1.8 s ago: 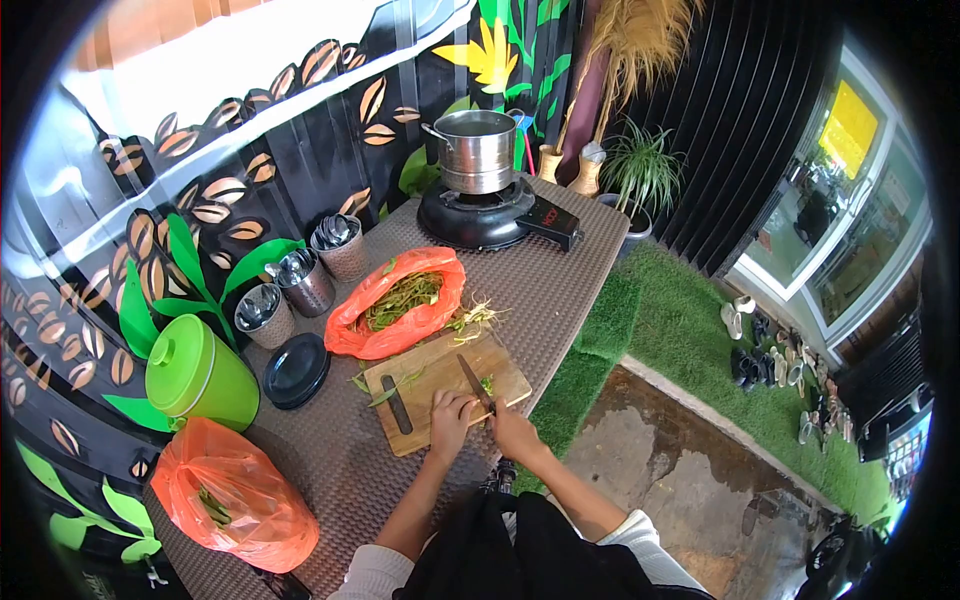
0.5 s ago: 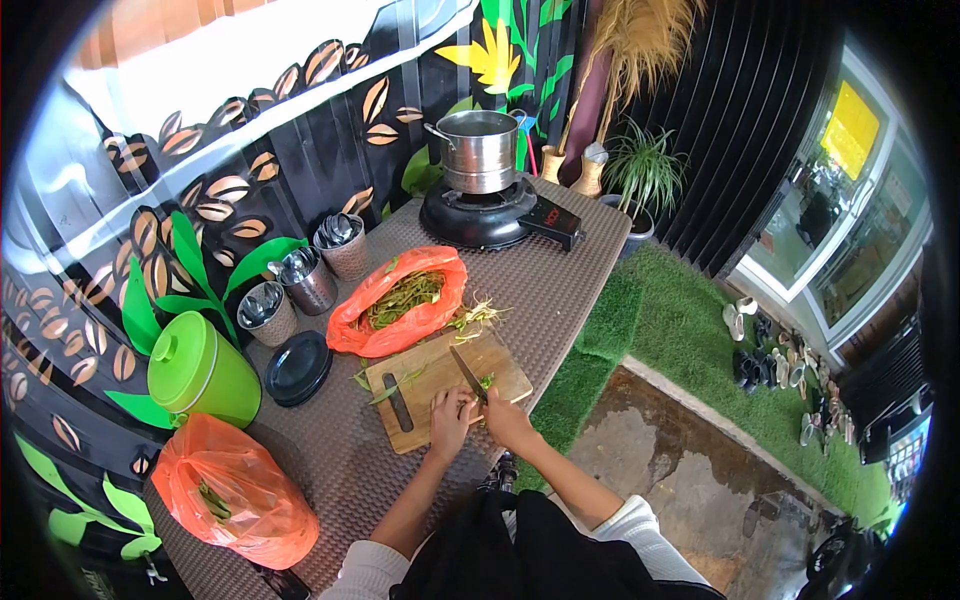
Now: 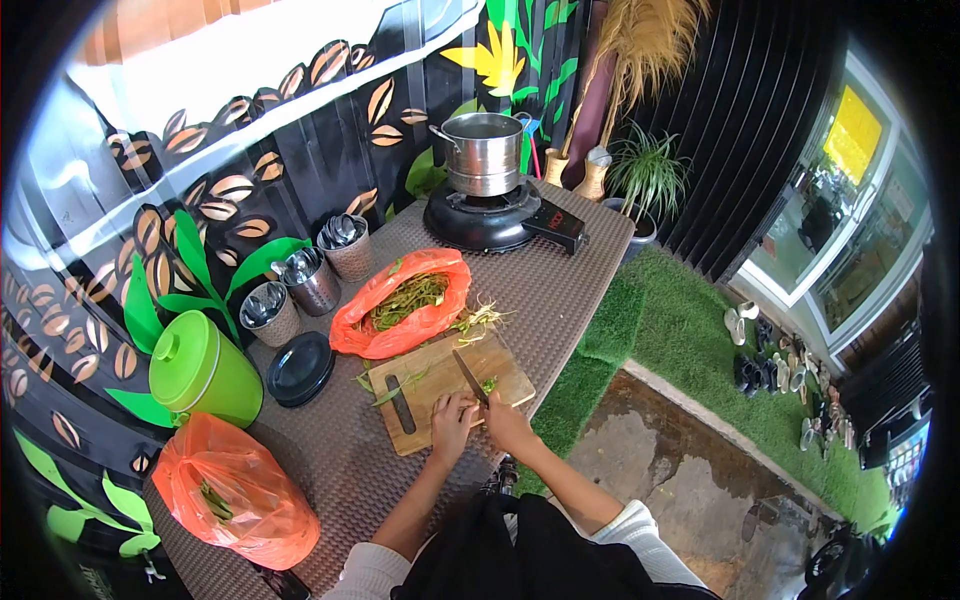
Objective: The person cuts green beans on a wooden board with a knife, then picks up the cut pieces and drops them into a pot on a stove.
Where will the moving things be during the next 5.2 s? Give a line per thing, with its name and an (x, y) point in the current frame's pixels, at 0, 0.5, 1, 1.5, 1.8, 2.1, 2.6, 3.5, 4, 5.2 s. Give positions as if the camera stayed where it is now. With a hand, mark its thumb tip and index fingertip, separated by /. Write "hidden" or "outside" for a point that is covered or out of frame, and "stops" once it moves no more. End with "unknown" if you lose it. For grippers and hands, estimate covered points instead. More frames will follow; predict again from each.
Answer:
left hand: (471, 403)/(469, 397) (472, 402)/(469, 391) (471, 402)/(463, 394) (468, 403)/(464, 393) (466, 404)/(462, 392) (466, 403)/(461, 392) (468, 398)/(465, 392) (467, 402)/(462, 395) (463, 392)/(453, 387) (436, 389)/(437, 387)

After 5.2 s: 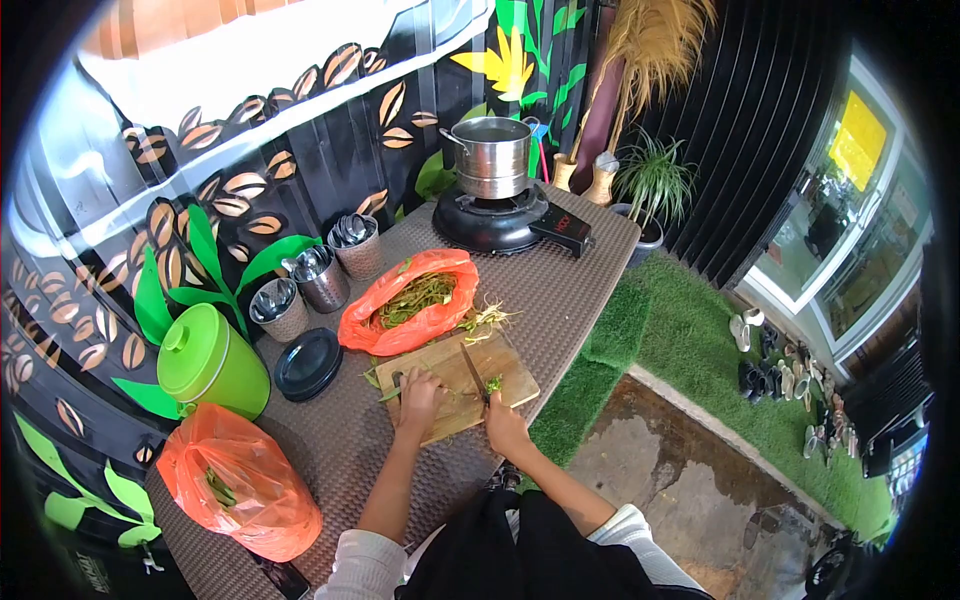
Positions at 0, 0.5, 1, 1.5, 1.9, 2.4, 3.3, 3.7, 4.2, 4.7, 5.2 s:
green bean: (422, 375) (456, 395) (466, 397) (465, 404) (465, 403) (464, 404) (473, 396) (468, 398) stops
left hand: (442, 386)/(443, 384) (465, 391)/(464, 383) (472, 393)/(470, 389) (470, 395)/(468, 390) (470, 395)/(469, 389) (470, 395)/(468, 390) (478, 392)/(475, 379) (475, 391)/(469, 382) stops

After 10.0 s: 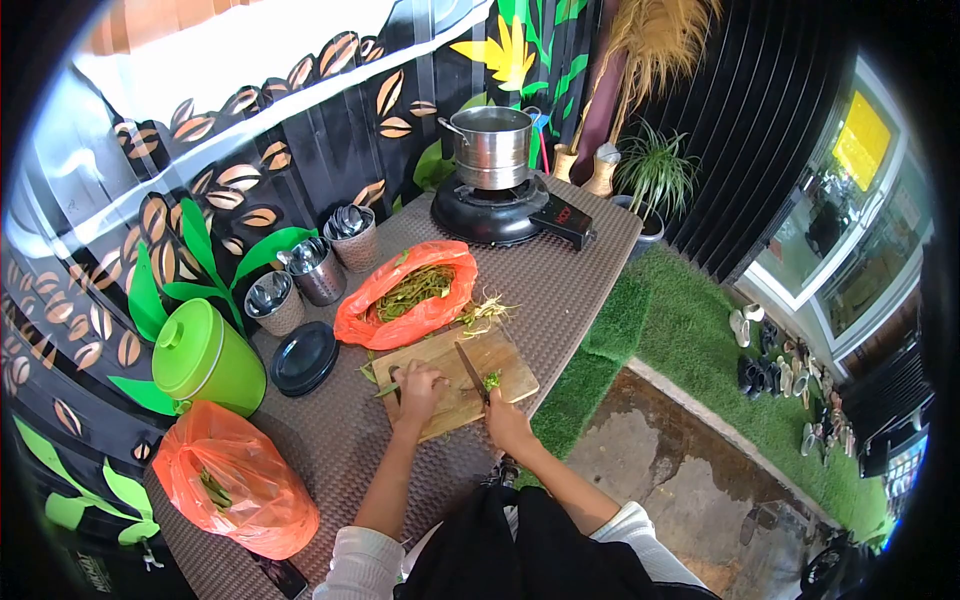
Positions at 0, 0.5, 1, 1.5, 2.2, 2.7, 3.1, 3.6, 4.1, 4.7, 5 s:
green bean: (426, 364) (467, 391) (465, 395) stops
left hand: (444, 380)/(444, 377) (470, 390)/(470, 387) (468, 391)/(469, 386) (466, 392)/(465, 382) stops

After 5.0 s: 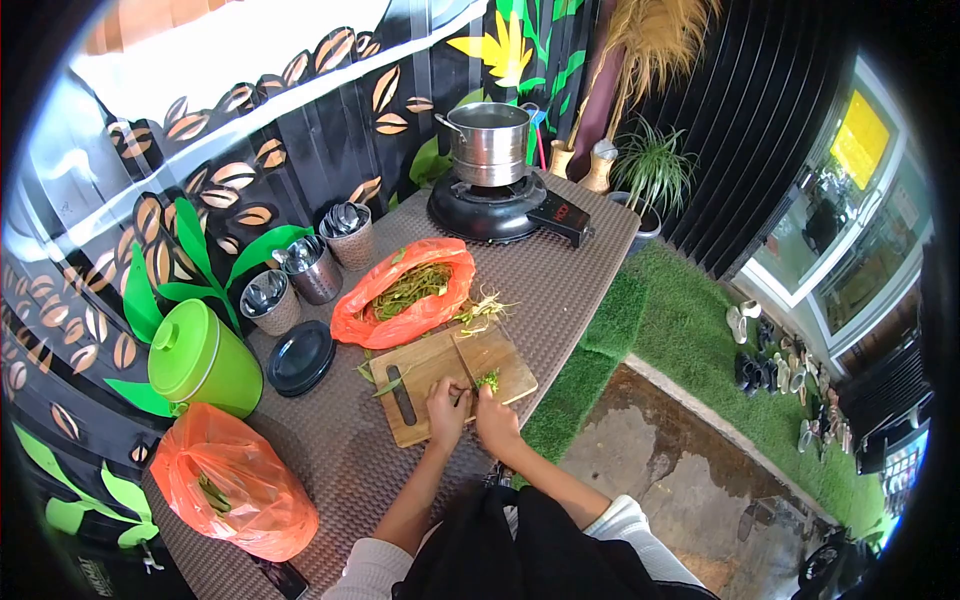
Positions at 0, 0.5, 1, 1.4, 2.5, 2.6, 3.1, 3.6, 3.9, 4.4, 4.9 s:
green bean: (389, 385) (389, 385) (389, 385) (389, 385) (389, 385) (389, 385) (389, 385) (389, 385) (389, 385) (389, 385) (440, 389)
left hand: (467, 389)/(459, 385) (465, 390)/(460, 384) (464, 392)/(460, 384) (463, 391)/(457, 384) (460, 397)/(456, 391) (460, 398)/(456, 391) (455, 398)/(449, 394) (471, 392)/(468, 387) (468, 392)/(464, 386) (437, 387)/(434, 373) (445, 382)/(442, 378)

